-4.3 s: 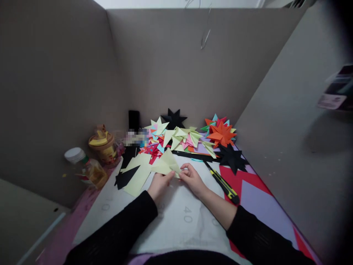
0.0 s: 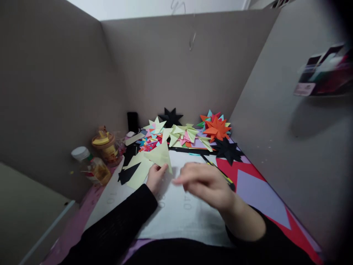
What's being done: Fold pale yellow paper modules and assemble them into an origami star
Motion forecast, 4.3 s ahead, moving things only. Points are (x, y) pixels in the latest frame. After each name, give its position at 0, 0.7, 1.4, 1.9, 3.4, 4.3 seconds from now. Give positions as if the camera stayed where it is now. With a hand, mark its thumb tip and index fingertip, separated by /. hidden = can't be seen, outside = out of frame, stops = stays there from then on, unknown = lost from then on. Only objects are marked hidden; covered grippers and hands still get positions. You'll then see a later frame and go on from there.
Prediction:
pale yellow folded paper module: (161, 156) (173, 161) (175, 160) (167, 159) (184, 158) (180, 160)
left hand: (167, 164)/(167, 167) (175, 171)/(174, 172) (177, 172)/(173, 174) (175, 169)/(172, 170) (181, 175)/(178, 181) (178, 175)/(176, 174)
right hand: (191, 187)/(183, 184) (179, 173)/(179, 174) (180, 173)/(178, 174) (176, 175)/(175, 173) (179, 170)/(182, 173) (180, 170)/(183, 172)

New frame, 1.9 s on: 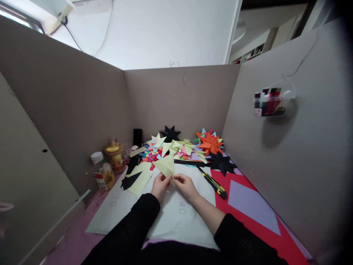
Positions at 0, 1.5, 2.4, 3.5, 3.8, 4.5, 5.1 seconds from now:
pale yellow folded paper module: (166, 166) (181, 165) (177, 167) (178, 167) (180, 167) (181, 167) (188, 172)
left hand: (172, 174)/(170, 177) (178, 181)/(175, 186) (175, 178)/(174, 180) (174, 180)/(174, 180) (177, 182)/(176, 179) (175, 181)/(173, 180) (176, 182)/(180, 178)
right hand: (174, 180)/(172, 179) (176, 175)/(179, 180) (177, 176)/(180, 179) stops

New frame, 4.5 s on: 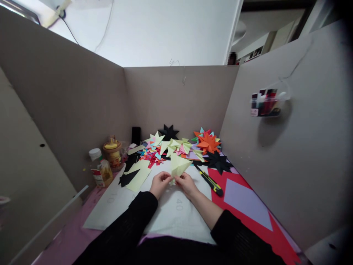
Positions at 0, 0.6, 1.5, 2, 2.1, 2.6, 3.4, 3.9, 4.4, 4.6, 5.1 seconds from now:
pale yellow folded paper module: (178, 165) (186, 170) (186, 165) (183, 164) (182, 164) (180, 164) (176, 166) (171, 167) (169, 167) (166, 170) (174, 165)
left hand: (172, 178)/(171, 177) (173, 179)/(177, 176) (173, 178)/(171, 180) (174, 178)/(175, 179) (174, 179)/(174, 181) (174, 179)/(172, 182) (172, 176)/(170, 179) (167, 172)/(165, 175) (172, 176)/(172, 177) (168, 172)/(169, 175) (173, 177)/(172, 179)
right hand: (174, 176)/(175, 176) (175, 179)/(177, 174) (176, 174)/(178, 174) (176, 173)/(178, 176) (176, 174)/(177, 177) (175, 174)/(176, 177) (169, 182)/(171, 185) (169, 188)/(171, 189) (168, 188)/(170, 189) (168, 191)/(169, 191) (171, 183)/(172, 186)

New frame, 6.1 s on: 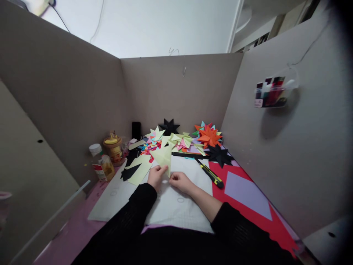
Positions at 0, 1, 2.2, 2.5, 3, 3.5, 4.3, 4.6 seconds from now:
pale yellow folded paper module: (164, 158) (156, 158) (173, 167) (171, 166) (170, 165) (167, 173) (172, 163) (174, 162)
left hand: (167, 166)/(166, 171) (162, 163)/(160, 169) (174, 172)/(172, 168) (173, 171)/(170, 167) (163, 162)/(159, 159) (166, 167)/(163, 165) (162, 163)/(161, 158) (164, 171)/(166, 166)
right hand: (169, 182)/(172, 183) (169, 176)/(169, 176) (175, 171)/(175, 170) (175, 170)/(176, 169) (179, 168)/(179, 164) (180, 171)/(175, 166) (181, 167)/(178, 166) (182, 166)/(179, 165)

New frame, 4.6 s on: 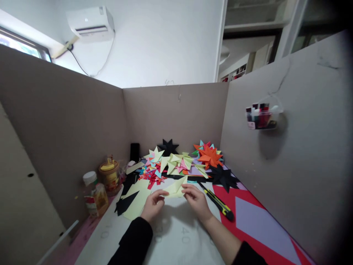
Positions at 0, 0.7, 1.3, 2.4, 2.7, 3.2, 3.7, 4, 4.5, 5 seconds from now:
pale yellow folded paper module: (176, 188) (177, 190) (178, 188) (169, 195) (170, 195) (180, 189) (173, 203) (177, 210) (172, 199) (174, 196)
left hand: (166, 200)/(168, 194) (168, 198)/(168, 197) (169, 196)/(161, 199) (174, 203)/(166, 190) (175, 202)/(167, 191) (173, 201)/(167, 193) (171, 197)/(166, 188) (174, 202)/(170, 195) (170, 198)/(164, 193) (166, 197)/(164, 188)
right hand: (185, 193)/(182, 193) (183, 195)/(184, 193) (183, 191)/(188, 194) (177, 204)/(180, 194) (176, 202)/(179, 206) (188, 187)/(191, 193) (180, 200)/(184, 204) (181, 200)/(183, 205) (179, 201)/(175, 189) (183, 196)/(180, 184)

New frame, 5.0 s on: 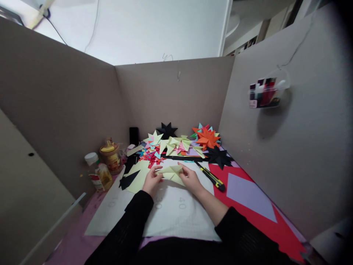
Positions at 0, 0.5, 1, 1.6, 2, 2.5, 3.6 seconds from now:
pale yellow folded paper module: (172, 174) (175, 176) (170, 166) (170, 172) (172, 176) (173, 176) (173, 179)
left hand: (165, 174)/(162, 167) (165, 172)/(166, 172) (161, 168)/(160, 172) (164, 170)/(165, 169) (166, 177)/(170, 173) (170, 177)/(172, 170) (171, 176)/(171, 175)
right hand: (180, 173)/(177, 163) (181, 169)/(180, 167) (180, 172)/(183, 170) (178, 176)/(182, 175) (177, 175)/(176, 175) (179, 173)/(177, 174) (175, 177)/(171, 177)

